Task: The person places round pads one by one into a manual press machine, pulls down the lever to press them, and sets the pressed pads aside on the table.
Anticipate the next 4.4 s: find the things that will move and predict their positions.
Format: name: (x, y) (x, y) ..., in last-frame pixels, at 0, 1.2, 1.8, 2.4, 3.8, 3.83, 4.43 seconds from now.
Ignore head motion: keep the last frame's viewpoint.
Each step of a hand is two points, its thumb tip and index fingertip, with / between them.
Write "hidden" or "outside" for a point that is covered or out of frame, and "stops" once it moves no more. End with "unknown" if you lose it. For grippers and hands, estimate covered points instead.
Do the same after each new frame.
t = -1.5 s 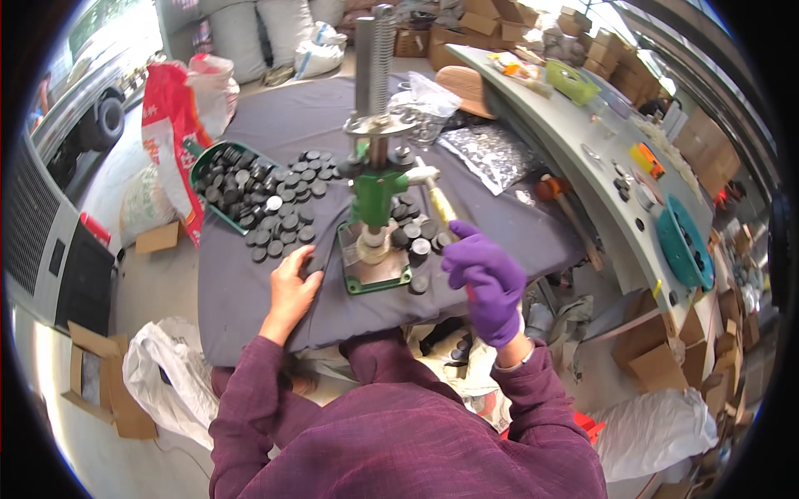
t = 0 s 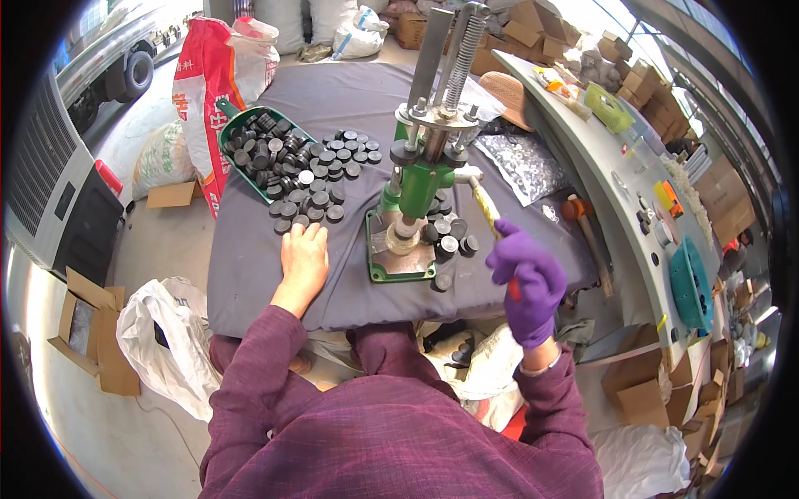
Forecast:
press lever with red knob: (491, 215) (493, 217) (494, 212) (491, 187) (495, 235) (495, 236) (485, 225)
left hand: (321, 247)/(323, 232) (400, 236)/(384, 197) (344, 239)/(344, 233) (337, 236)/(333, 225) (340, 219)/(334, 199) (344, 220)/(339, 200) (327, 250)/(328, 229)
right hand: (526, 264)/(497, 250) (520, 273)/(497, 259) (548, 241)/(520, 228) (561, 184)/(526, 162) (506, 290)/(492, 285) (510, 293)/(495, 288) (499, 289)/(482, 272)

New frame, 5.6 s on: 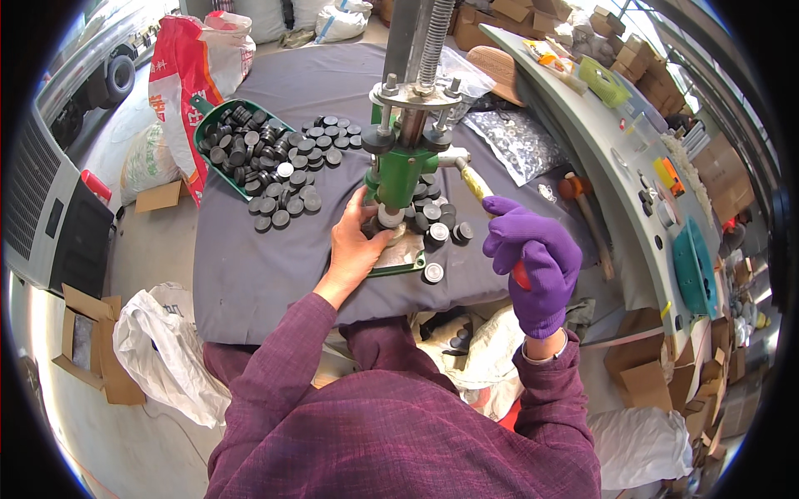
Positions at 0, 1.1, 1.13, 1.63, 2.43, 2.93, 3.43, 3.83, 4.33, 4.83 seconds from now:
press lever with red knob: (482, 192) (476, 209) (473, 206) (478, 174) (477, 183) (475, 214) (482, 188) (483, 188) (478, 178) (486, 182)
black round pad: hidden hidden hidden (336, 229) (384, 220) hidden hidden hidden hidden hidden
black round pad: hidden hidden hidden hidden hidden hidden hidden hidden (306, 235) (373, 228)
left hand: (391, 234)/(364, 186) (336, 238)/(335, 224) (334, 240)/(334, 226) (345, 240)/(328, 200) (398, 230)/(370, 185) (302, 222)/(279, 194) (307, 236)/(307, 226) (307, 239)/(300, 231) (313, 245)/(300, 213) (385, 236)/(362, 190)
right hand: (530, 245)/(497, 227) (521, 262)/(496, 248) (524, 254)/(498, 242) (549, 178)/(507, 157) (559, 214)/(514, 205) (511, 283)/(486, 269) (559, 207)/(522, 182) (560, 211)/(521, 189) (546, 190)/(510, 168) (567, 200)/(515, 174)

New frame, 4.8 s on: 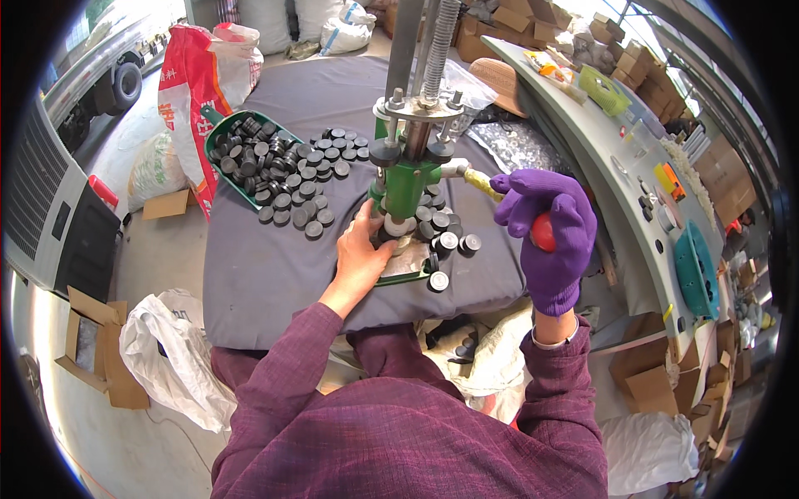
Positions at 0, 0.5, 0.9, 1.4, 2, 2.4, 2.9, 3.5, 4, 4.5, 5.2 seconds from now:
press lever with red knob: (489, 187) (479, 218) (490, 219) (481, 179) (481, 197) (485, 219) (484, 217) (487, 193) (477, 216) (477, 217) (470, 201)
black round pad: (313, 230) (313, 230) (319, 234) (326, 240) (383, 234) hidden hidden hidden hidden hidden hidden
black round pad: hidden hidden hidden hidden (325, 216) (339, 222) (358, 230) (383, 241) (380, 230) hidden hidden
left hand: (393, 244)/(370, 199) (390, 238)/(371, 193) (333, 251)/(329, 232) (334, 250)/(323, 224) (399, 240)/(371, 198) (366, 230)/(360, 200) (339, 238)/(341, 232) (388, 249)/(370, 207) (388, 241)/(377, 198) (344, 228)/(337, 212) (328, 248)/(317, 220)
right hand: (565, 201)/(516, 179) (507, 296)/(485, 280) (531, 277)/(503, 263) (552, 182)/(512, 165) (549, 240)/(505, 227) (517, 296)/(492, 284) (513, 276)/(493, 273) (545, 214)/(509, 196) (508, 297)/(485, 282) (507, 289)/(486, 275) (513, 249)/(487, 234)

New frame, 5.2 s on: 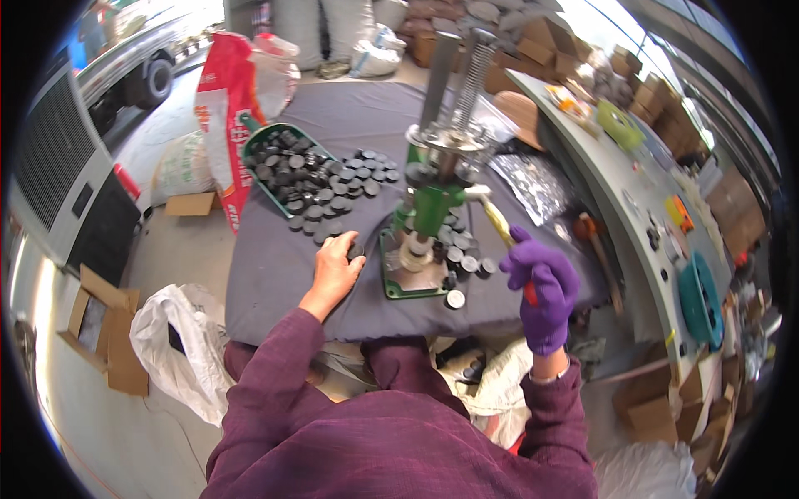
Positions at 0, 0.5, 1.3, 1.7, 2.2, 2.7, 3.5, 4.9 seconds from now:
press lever with red knob: (502, 226) (521, 221) (504, 247) (498, 243) (511, 227) (519, 170) (522, 161) (522, 161)
black round pad: (355, 252) (412, 255) hidden hidden hidden hidden hidden hidden
left hand: (361, 260)/(355, 232) (423, 263)/(400, 216) (424, 269)/(415, 234) (424, 316)/(419, 286) (416, 315)/(414, 284) (401, 310)/(398, 290) (456, 316)/(458, 297) (454, 321)/(458, 310)
right hand: (538, 268)/(518, 254) (568, 235)/(538, 218) (536, 315)/(518, 299) (531, 306)/(514, 289) (584, 258)/(553, 229) (536, 172)/(528, 155) (445, 260)/(448, 246) (427, 238)/(423, 230)

